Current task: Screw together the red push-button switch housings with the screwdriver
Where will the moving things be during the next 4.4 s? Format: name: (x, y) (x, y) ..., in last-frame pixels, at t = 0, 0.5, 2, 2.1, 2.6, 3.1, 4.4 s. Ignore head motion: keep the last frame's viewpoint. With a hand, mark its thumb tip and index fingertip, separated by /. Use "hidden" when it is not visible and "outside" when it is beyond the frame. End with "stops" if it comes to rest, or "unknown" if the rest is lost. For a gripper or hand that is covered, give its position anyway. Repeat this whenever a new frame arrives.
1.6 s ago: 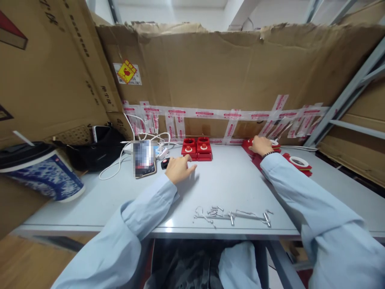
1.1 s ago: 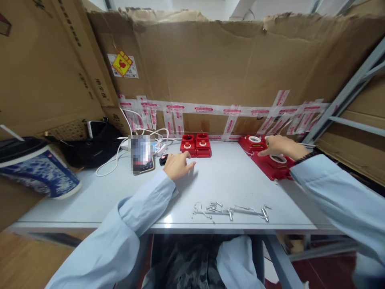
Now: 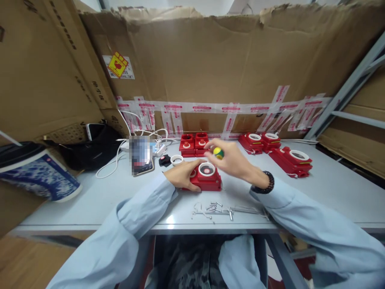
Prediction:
green and yellow screwdriver: (218, 153) (245, 160) (241, 182) (241, 182) (241, 182) (241, 183) (241, 185)
right hand: (207, 154)/(205, 150) (241, 151)/(248, 156) (248, 185)/(242, 182) (248, 186)/(242, 183) (249, 187)/(242, 184) (249, 185)/(244, 189) (247, 192)/(242, 186)

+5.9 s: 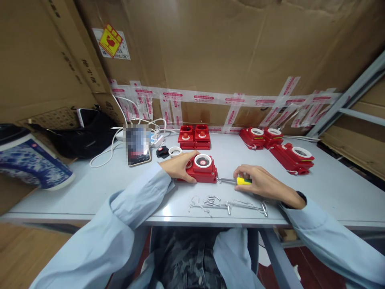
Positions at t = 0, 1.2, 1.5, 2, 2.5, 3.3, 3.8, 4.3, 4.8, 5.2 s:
red switch housing with white ring: (202, 169) (196, 159) (197, 161) (187, 145) (187, 145) (195, 156) (202, 168) (201, 167) (205, 169) (205, 171)
green and yellow screwdriver: (240, 181) (230, 162) (226, 163) (214, 170) (212, 174) (258, 183) (231, 155) (220, 146) (233, 142) (230, 142)
thin metal rod with wire clip: hidden (190, 177) (190, 177) (191, 177) (198, 177) (245, 203) hidden hidden hidden hidden
left hand: (195, 182)/(203, 159) (193, 173)/(198, 148) (194, 175)/(202, 151) (185, 159)/(188, 135) (184, 159)/(187, 135) (192, 170)/(196, 145) (207, 169)/(207, 141) (204, 148)/(204, 149) (213, 179)/(212, 155) (213, 181)/(214, 158)
right hand: (235, 188)/(236, 180) (218, 170)/(218, 167) (217, 169)/(217, 173) (212, 176)/(212, 177) (218, 179)/(212, 177) (250, 189)/(246, 185) (227, 161)/(224, 155) (223, 152)/(226, 143) (232, 127)/(240, 135) (226, 131)/(235, 136)

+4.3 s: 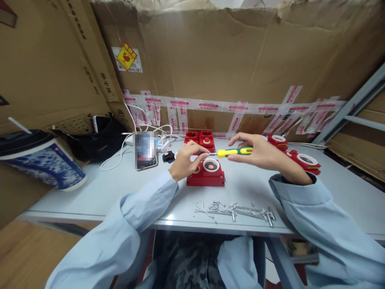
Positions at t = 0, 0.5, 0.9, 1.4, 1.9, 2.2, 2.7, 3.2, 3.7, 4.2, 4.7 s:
green and yellow screwdriver: (225, 153) (237, 148) (234, 148) (228, 145) stops
left hand: (209, 154)/(209, 155) (217, 184)/(217, 161) (218, 187)/(219, 164) stops
right hand: (228, 159)/(231, 149) (236, 134)/(244, 141) (230, 137)/(239, 143) (221, 134)/(229, 126) (219, 133)/(223, 133) (223, 134)/(231, 136) (223, 133)/(223, 134) (222, 140)/(221, 137) (223, 135)/(222, 131) (225, 144)/(221, 129) (221, 138)/(226, 129)

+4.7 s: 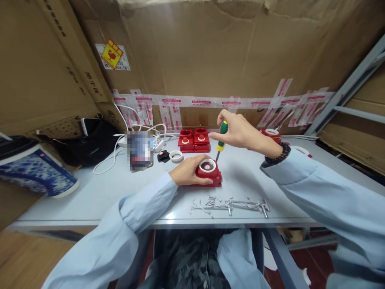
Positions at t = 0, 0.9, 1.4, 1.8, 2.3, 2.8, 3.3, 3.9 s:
green and yellow screwdriver: (221, 143) (220, 141) (218, 141) (219, 142) (219, 142) (221, 141) (226, 139) (223, 156)
right hand: (215, 134)/(219, 125) (219, 136)/(218, 123) (214, 139)/(217, 126) (214, 136)/(218, 128) (215, 138)/(220, 131) (220, 136)/(223, 125) (225, 134)/(229, 123) (217, 165)/(220, 166)

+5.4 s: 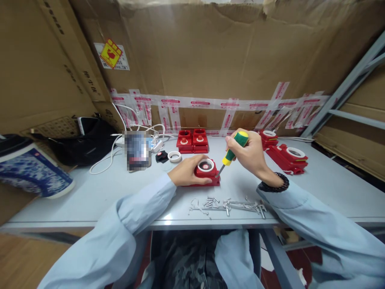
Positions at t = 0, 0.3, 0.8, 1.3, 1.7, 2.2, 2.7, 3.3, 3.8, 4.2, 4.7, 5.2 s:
green and yellow screwdriver: (230, 155) (229, 155) (229, 154) (232, 154) (231, 154) (223, 154) (222, 156) (221, 154) (222, 156) stops
right hand: (226, 137)/(230, 145) (225, 138)/(229, 145) (227, 136)/(232, 145) (230, 135)/(235, 144) (228, 136)/(234, 145) (215, 138)/(223, 138) (218, 146)/(216, 139) (218, 149)/(222, 144) (214, 144)/(222, 142) (216, 144)/(218, 140) (216, 146)/(225, 143) (215, 144)/(219, 137)

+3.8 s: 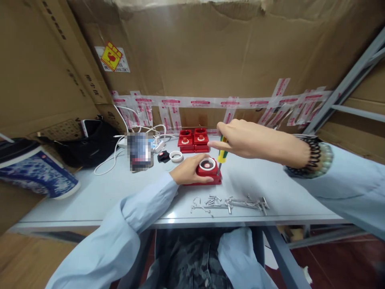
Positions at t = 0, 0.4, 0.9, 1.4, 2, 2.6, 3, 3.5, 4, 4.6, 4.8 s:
green and yellow screwdriver: (223, 154) (224, 155) (226, 155) (224, 155) (221, 152) (222, 153) (224, 152) (224, 152) (224, 152) (225, 149) (230, 148)
right hand: (215, 143)/(222, 141) (216, 143)/(219, 139) (216, 144)/(225, 142) (216, 142)/(219, 136) (218, 153)/(211, 134) (219, 143)/(212, 139) (217, 145)/(214, 134) (218, 143)/(219, 139) (221, 149)/(217, 138) (222, 140)/(221, 126) (226, 137)/(224, 134)

